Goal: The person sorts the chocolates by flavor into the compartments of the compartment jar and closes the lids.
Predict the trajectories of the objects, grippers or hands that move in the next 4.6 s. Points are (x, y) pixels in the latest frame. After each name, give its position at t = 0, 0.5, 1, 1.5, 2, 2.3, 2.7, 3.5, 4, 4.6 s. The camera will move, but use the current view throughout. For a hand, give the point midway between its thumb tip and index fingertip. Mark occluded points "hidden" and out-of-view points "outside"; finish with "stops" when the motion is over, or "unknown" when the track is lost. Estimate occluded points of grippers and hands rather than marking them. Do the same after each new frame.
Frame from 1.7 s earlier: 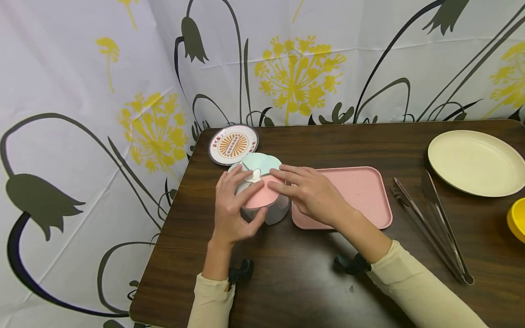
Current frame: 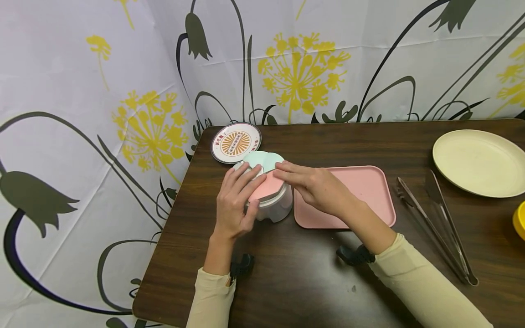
pink hinged jar lid: (266, 186) (262, 177) (261, 174) stops
metal tongs: (439, 229) (439, 229) (439, 229) (439, 229) (439, 229) (439, 229) (439, 229) (436, 224) (436, 223) (436, 218)
left hand: (252, 186) (246, 182) (244, 180) stops
right hand: (271, 179) (273, 170) (272, 170) (273, 171) (295, 180) (321, 189) (360, 198) (419, 208) (422, 214) (425, 212)

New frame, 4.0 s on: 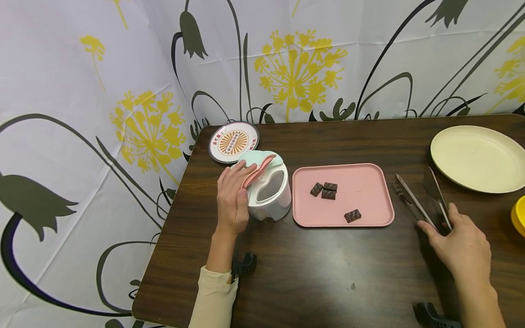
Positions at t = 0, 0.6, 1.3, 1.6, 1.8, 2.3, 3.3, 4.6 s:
metal tongs: (435, 220) (435, 215) (406, 212) (391, 219) (387, 220) (385, 220) (388, 220) (377, 204)
dark chocolate piece: (352, 216) (352, 216) (352, 216) (352, 216) (352, 216) (352, 216) (363, 212) (346, 191)
right hand: (421, 211) (424, 209) (396, 212) (381, 220) (379, 222) (377, 222) (380, 222) (375, 210)

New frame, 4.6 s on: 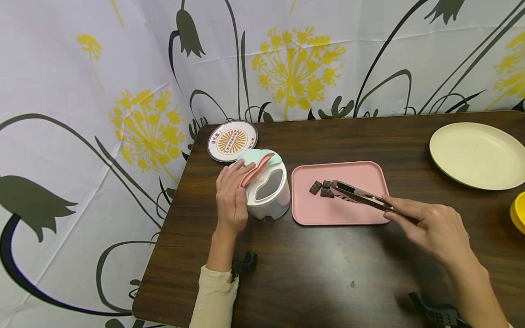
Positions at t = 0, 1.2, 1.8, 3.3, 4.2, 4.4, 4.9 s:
metal tongs: (375, 202) (301, 192) (301, 192) (359, 194) (359, 204) stops
dark chocolate piece: (345, 190) (266, 182) hidden hidden hidden hidden hidden
right hand: (374, 208) (297, 196) (298, 196) (353, 196) (352, 205) (353, 204) (356, 203)

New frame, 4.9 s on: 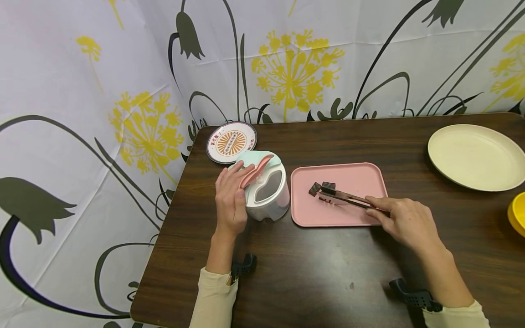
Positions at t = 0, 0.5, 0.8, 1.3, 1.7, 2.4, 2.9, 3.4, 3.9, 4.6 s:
metal tongs: (358, 201) (359, 198) (358, 190) (333, 186) (307, 189) (303, 190) (308, 190) (324, 191) (348, 190) (355, 194)
dark chocolate piece: (327, 191) (328, 186) (325, 177) (297, 173) (271, 179) hidden hidden hidden hidden hidden
right hand: (355, 204) (358, 202) (360, 196) (339, 191) (311, 193) (306, 194) (307, 193) (323, 195) (347, 194) (352, 197)

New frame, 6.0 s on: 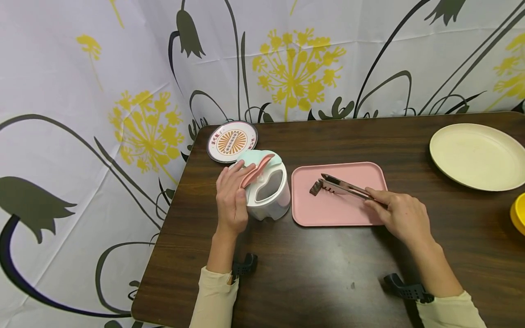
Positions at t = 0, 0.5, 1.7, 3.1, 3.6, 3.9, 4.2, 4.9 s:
metal tongs: (356, 191) (356, 185) (310, 188) (301, 191) (309, 190) (316, 187) (334, 185) (345, 194)
dark chocolate piece: (331, 180) (332, 172) (276, 179) hidden hidden hidden hidden hidden
right hand: (355, 196) (357, 192) (314, 194) (304, 195) (309, 193) (316, 191) (331, 189) (337, 196)

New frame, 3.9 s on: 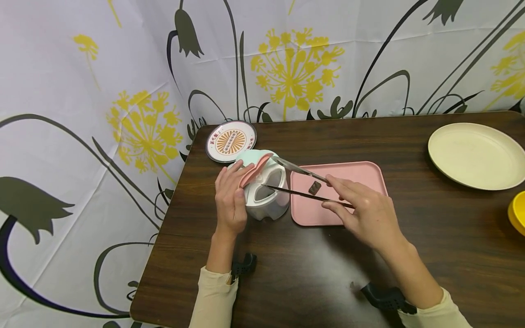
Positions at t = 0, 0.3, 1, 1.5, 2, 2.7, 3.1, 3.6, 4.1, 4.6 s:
metal tongs: (315, 187) (333, 184) (343, 193) (343, 194) (344, 192) (343, 183) (330, 184) (308, 192) (304, 192) (303, 193)
dark chocolate piece: (314, 188) (314, 188) (314, 188) (317, 184) (318, 181) (312, 166) (294, 168) (275, 180) (271, 181) hidden
right hand: (315, 191) (330, 189) (336, 195) (337, 196) (338, 195) (341, 187) (331, 190) (311, 197) (306, 197) (306, 198)

